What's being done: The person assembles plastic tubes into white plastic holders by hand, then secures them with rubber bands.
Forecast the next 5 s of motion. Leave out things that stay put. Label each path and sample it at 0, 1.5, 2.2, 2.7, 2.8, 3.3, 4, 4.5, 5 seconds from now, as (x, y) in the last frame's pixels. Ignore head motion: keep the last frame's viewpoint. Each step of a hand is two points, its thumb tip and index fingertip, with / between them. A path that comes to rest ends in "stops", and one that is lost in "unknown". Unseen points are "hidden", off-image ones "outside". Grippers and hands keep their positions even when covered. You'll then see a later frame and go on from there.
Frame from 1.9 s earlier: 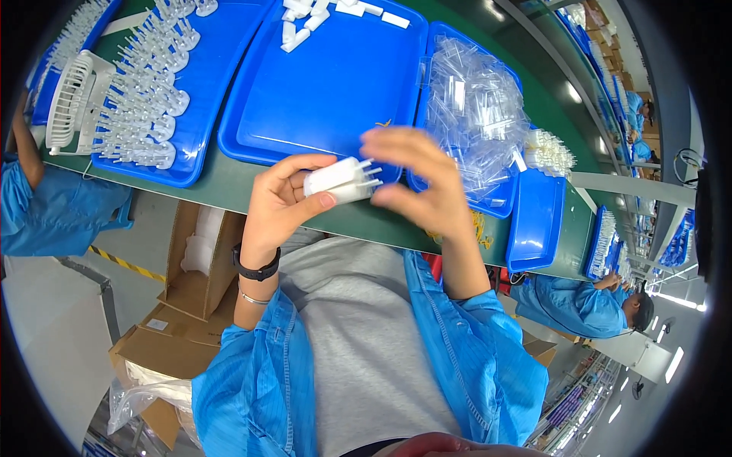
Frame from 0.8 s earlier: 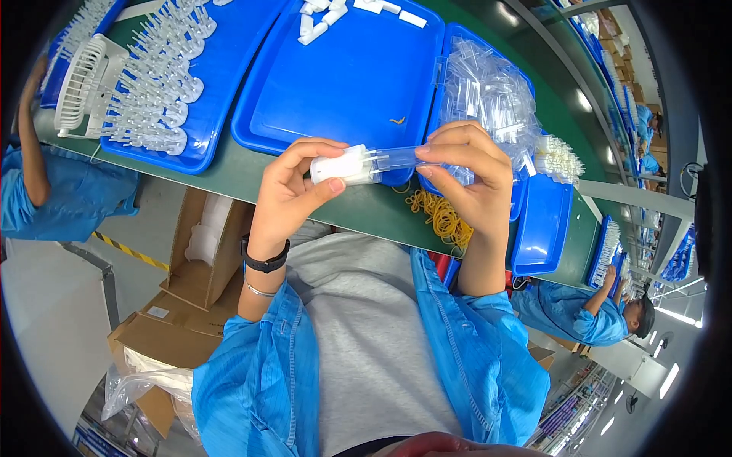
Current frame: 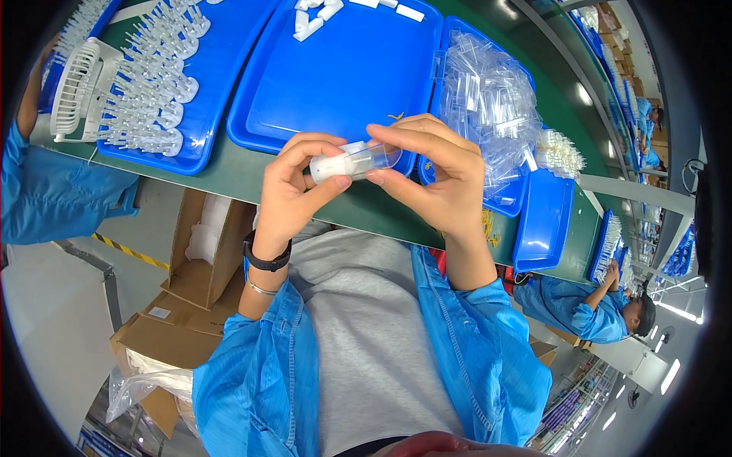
left hand: (346, 180)/(343, 153) (344, 181)/(339, 155) (345, 180)/(338, 158) (336, 181)/(331, 156) (328, 176)/(322, 144) (329, 183)/(323, 139) (323, 173)/(320, 145) (319, 177)/(326, 135) (329, 171)/(331, 146)
right hand: (376, 175)/(376, 126) (384, 177)/(387, 151) (374, 181)/(386, 155) (383, 178)/(384, 156) (388, 173)/(384, 149) (363, 171)/(361, 145) (364, 175)/(367, 140) (362, 183)/(358, 152) (366, 177)/(358, 158)

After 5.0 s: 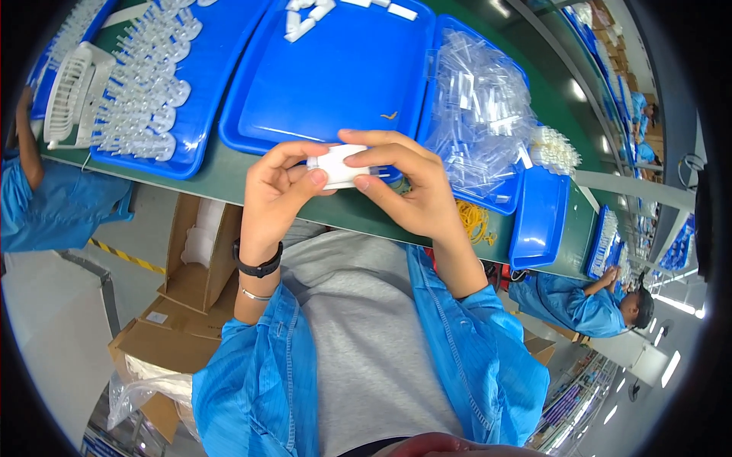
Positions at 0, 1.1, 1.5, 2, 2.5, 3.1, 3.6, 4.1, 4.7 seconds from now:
white holder with wedge inserts: (341, 167) (327, 161) (332, 169) (340, 174) (334, 171) (332, 169) (329, 170) (327, 171) (329, 187)
clear plastic tube: hidden (457, 110) (390, 146) (372, 160) (370, 160) (366, 162) (375, 161) (374, 159) (372, 173)
left hand: (322, 173)/(323, 147) (312, 168)/(319, 134) (321, 182)/(322, 143) (337, 187)/(335, 156) (331, 183)/(328, 156) (333, 181)/(332, 155) (337, 176)/(329, 157) (335, 170)/(329, 154) (332, 184)/(329, 178)
right hand: (360, 179)/(351, 159) (452, 119)/(464, 87) (401, 158)/(400, 139) (373, 168)/(373, 131) (377, 166)/(379, 146) (385, 170)/(379, 152) (385, 173)/(383, 144) (377, 174)/(382, 148) (374, 187)/(379, 161)

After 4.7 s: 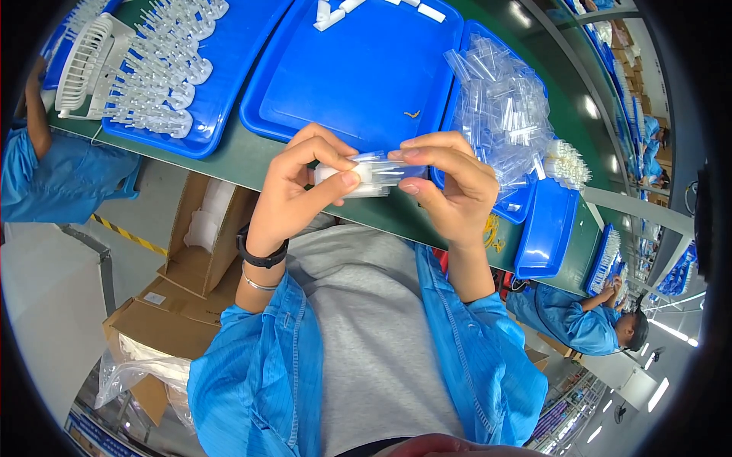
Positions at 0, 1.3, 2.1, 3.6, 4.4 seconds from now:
white holder with wedge inserts: (350, 178) (355, 174) (361, 158) (370, 165) (336, 187)
left hand: (353, 175)/(351, 169) (339, 201)/(331, 142) (354, 177)/(346, 129) (351, 171)/(356, 131) (374, 202)/(370, 179)
right hand: (396, 182)/(403, 156) (385, 188)/(381, 153) (378, 163)/(373, 137) (374, 169)/(369, 143) (396, 195)/(411, 150)

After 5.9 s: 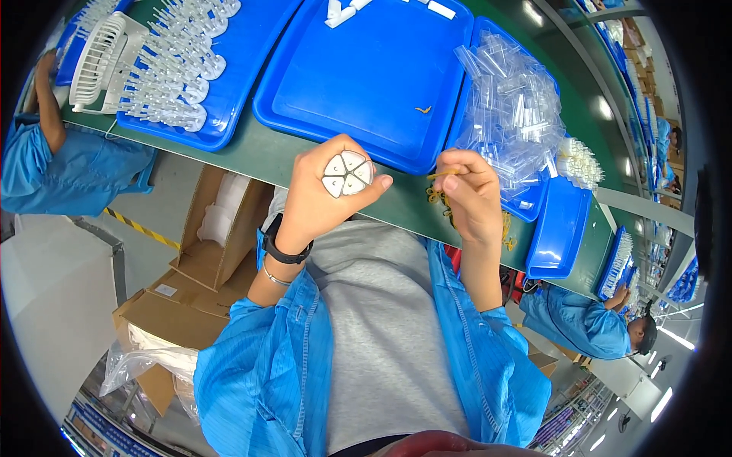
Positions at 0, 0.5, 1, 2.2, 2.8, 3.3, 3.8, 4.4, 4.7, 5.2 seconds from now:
white holder with wedge inserts: (348, 175) (347, 174) (345, 175) (340, 167) (318, 154) (379, 176) (301, 155) (357, 172) (387, 191) (497, 195)
yellow rubber band: hidden hidden hidden (429, 173) (384, 177) (411, 172) (367, 192) (382, 191) (389, 191) hidden
left hand: (386, 181)/(366, 171) (385, 182)/(367, 172) (385, 186)/(365, 171) (387, 186)/(373, 167) (367, 165)/(352, 151) (395, 192)/(383, 126) (336, 186)/(347, 111) (376, 184)/(357, 97) (397, 202)/(362, 97) (420, 219)/(394, 108)
right hand: (446, 176)/(444, 159) (454, 166)/(454, 150) (470, 163)/(462, 137) (451, 177)/(439, 156) (429, 200)/(415, 215) (391, 208)/(388, 155) (404, 214)/(429, 205) (370, 218)/(364, 168) (374, 205)/(382, 179) (500, 193)/(515, 187)

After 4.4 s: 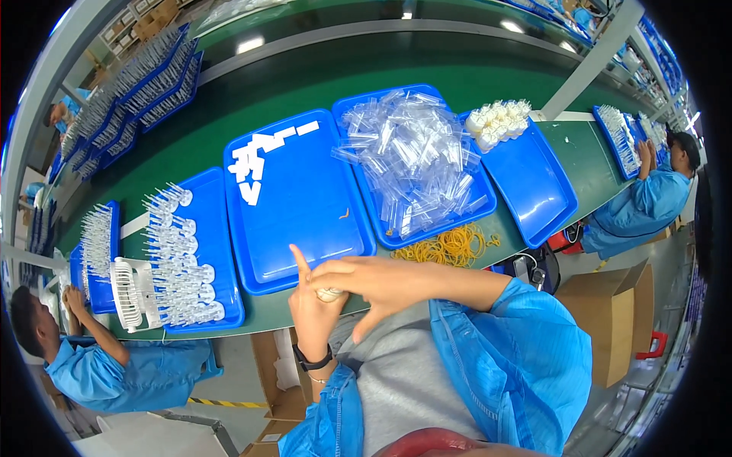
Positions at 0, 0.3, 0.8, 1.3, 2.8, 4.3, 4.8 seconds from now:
white holder with wedge inserts: (329, 290) (347, 293) (414, 240) (524, 151) hidden hidden hidden
pair of white wedge inserts: hidden hidden hidden hidden hidden (263, 204) (274, 256)
left hand: (351, 288)/(294, 246) (366, 292)/(294, 247) (383, 294)/(314, 240) (342, 290)/(300, 248) (304, 296)/(285, 279) (252, 316)/(246, 290) (260, 317)/(251, 289)
right hand: (341, 318)/(315, 293) (340, 309)/(335, 290) (418, 236)/(423, 223) (522, 141)/(529, 138) (217, 254)/(205, 246) (270, 202)/(263, 196) (287, 249)/(274, 244)

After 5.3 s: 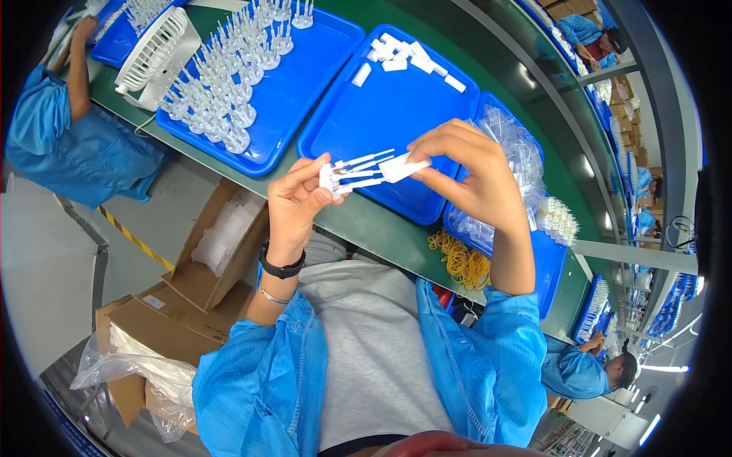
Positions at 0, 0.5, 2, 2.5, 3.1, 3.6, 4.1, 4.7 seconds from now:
white pronged plastic holder: (344, 177) (349, 177) (365, 188) (349, 180) (351, 176) (350, 177) (356, 180) (360, 185)
pair of white wedge inserts: (403, 168) (392, 168) (372, 192) (356, 185) (359, 183) (357, 181) (366, 188) (370, 196)
pair of white wedge inserts: hidden hidden hidden (384, 93) (367, 97) (397, 111) (408, 153) (424, 163)
left hand: (330, 194)/(328, 155) (341, 195)/(333, 155) (344, 192)/(349, 172) (332, 187)/(337, 158) (334, 188)/(335, 156) (332, 184)/(336, 154) (337, 190)/(342, 157) (348, 201)/(347, 163)
right hand: (418, 172)/(421, 157) (409, 177)/(414, 163) (378, 72)/(388, 61) (400, 106)/(394, 86) (375, 104)/(378, 94) (407, 121)/(401, 109) (407, 166)/(407, 150) (440, 175)/(440, 168)

